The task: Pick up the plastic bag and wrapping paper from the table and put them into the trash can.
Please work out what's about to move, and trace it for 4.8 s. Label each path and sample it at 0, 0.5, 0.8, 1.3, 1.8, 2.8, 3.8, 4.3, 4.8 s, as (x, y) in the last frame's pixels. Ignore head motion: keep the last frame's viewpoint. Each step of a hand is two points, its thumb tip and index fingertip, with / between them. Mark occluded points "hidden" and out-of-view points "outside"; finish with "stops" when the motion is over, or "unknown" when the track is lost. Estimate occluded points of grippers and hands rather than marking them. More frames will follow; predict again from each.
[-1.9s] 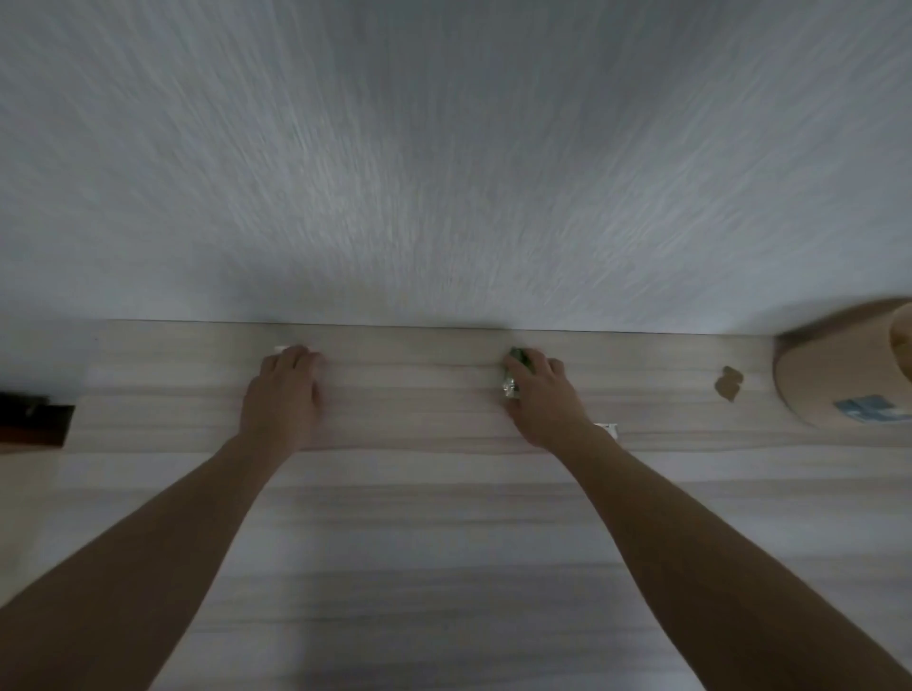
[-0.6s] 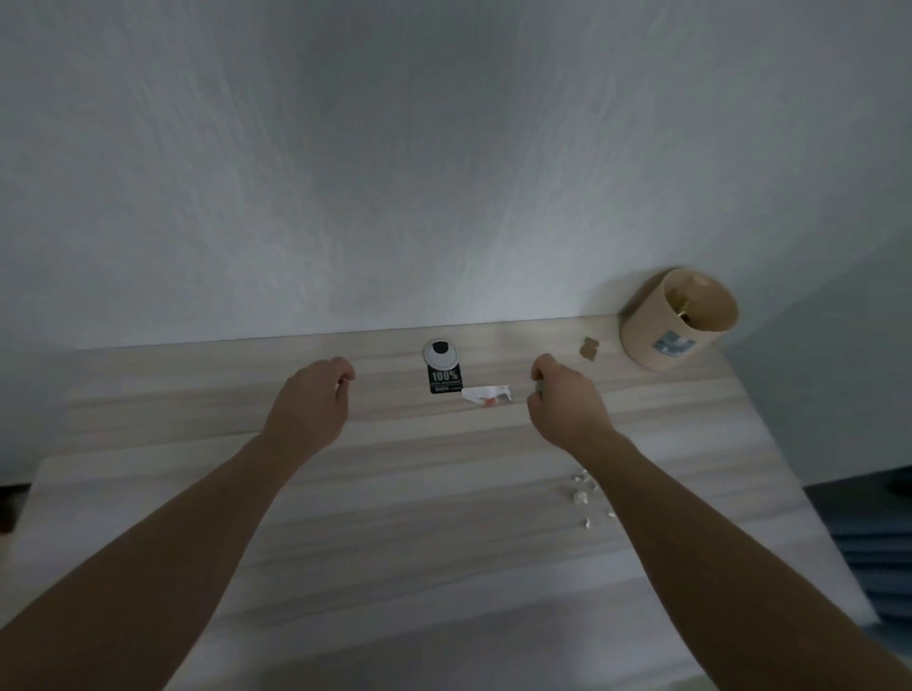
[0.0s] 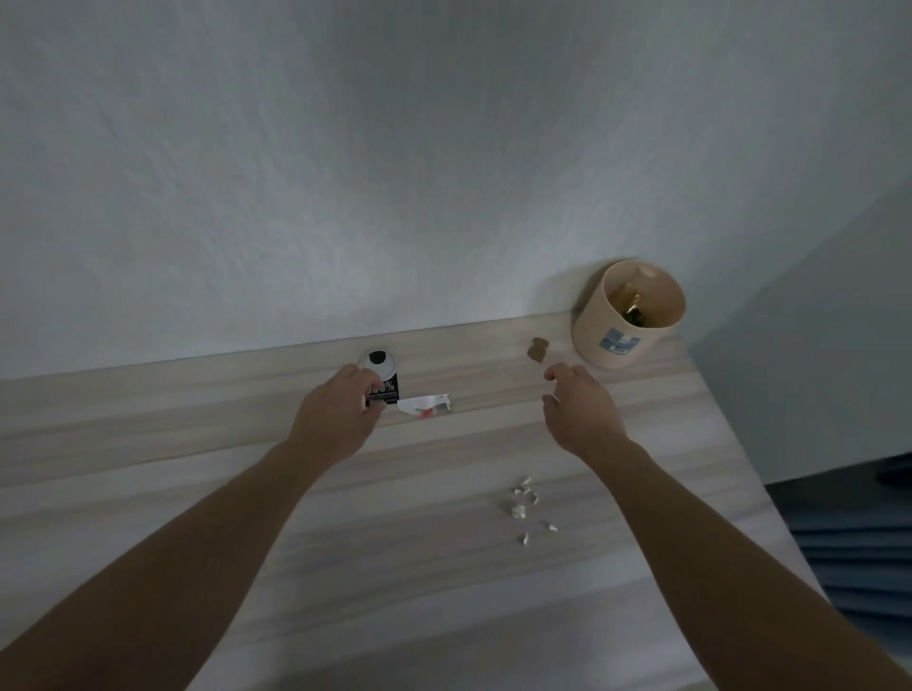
green and silver foil wrapper: (553, 395) (560, 366) (549, 351) (547, 347) (551, 349) (598, 483) (551, 536) (550, 521) (544, 512)
white and red plastic wrapper: (425, 405) (425, 405) (437, 401) (439, 390) (427, 385) hidden hidden hidden hidden
bunch of small white paper bits: (524, 506) (524, 506) (524, 506) (524, 506) (524, 506) (524, 506) (525, 501) (515, 485) (485, 493)
left hand: (381, 400)/(378, 387) (432, 397)/(423, 373) (431, 406)/(422, 391) (434, 393)/(425, 391) (419, 390)/(420, 382) (430, 476)/(445, 464) (525, 517)/(531, 474) (512, 489)/(504, 485) (486, 497)/(488, 495)
right hand: (549, 391)/(547, 372) (550, 363)/(557, 343) (539, 354)/(549, 339) (534, 355)/(547, 343) (544, 351)/(544, 342) (582, 491)/(588, 487) (529, 540)/(553, 517) (532, 524)/(546, 491) (532, 511)/(538, 505)

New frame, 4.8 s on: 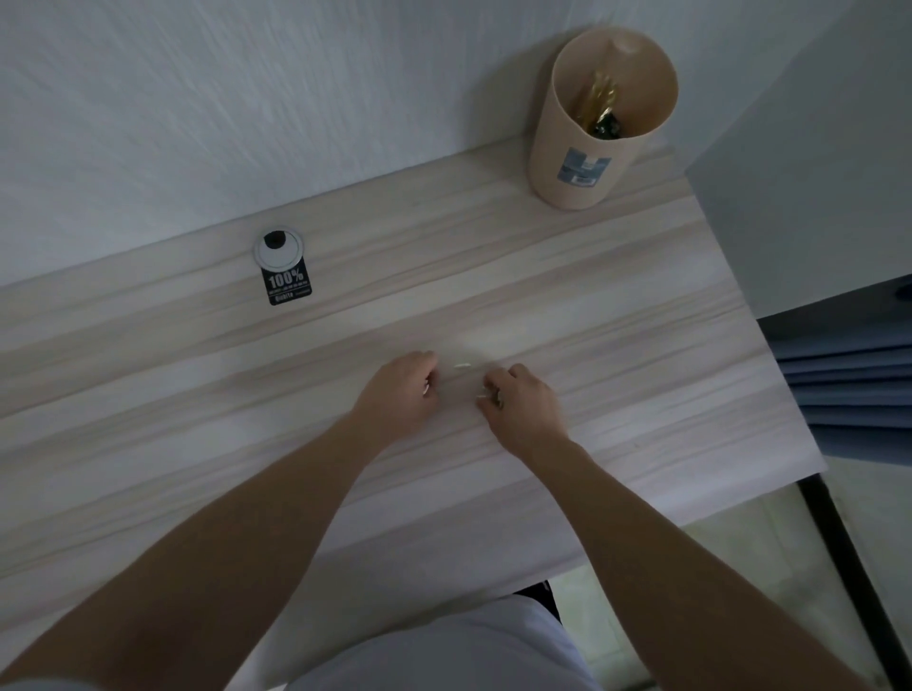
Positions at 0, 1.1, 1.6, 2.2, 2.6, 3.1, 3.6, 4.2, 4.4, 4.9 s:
green and silver foil wrapper: (496, 396) (517, 404) (513, 407) (516, 404) (530, 417) (644, 356) (825, 200) (832, 71) (828, 78) (822, 70)
white and red plastic wrapper: hidden hidden hidden hidden hidden hidden hidden (633, 49) (631, 55) (627, 72)
left hand: (425, 391)/(428, 388) (411, 382)/(416, 375) (431, 392)/(431, 380) (431, 393)/(435, 391) (395, 390)/(398, 396) (456, 314)/(455, 324) (631, 127)/(629, 139) (665, 50)/(671, 46) (678, 50)/(664, 25) (684, 67)/outside
right hand: (481, 397)/(490, 389) (515, 404)/(505, 388) (514, 406)/(507, 408) (517, 406)/(509, 410) (528, 420)/(516, 419) (635, 361)/(624, 356) (814, 209)/(803, 215) (824, 79)/(808, 86) (815, 89)/(803, 94) (812, 79)/(800, 81)

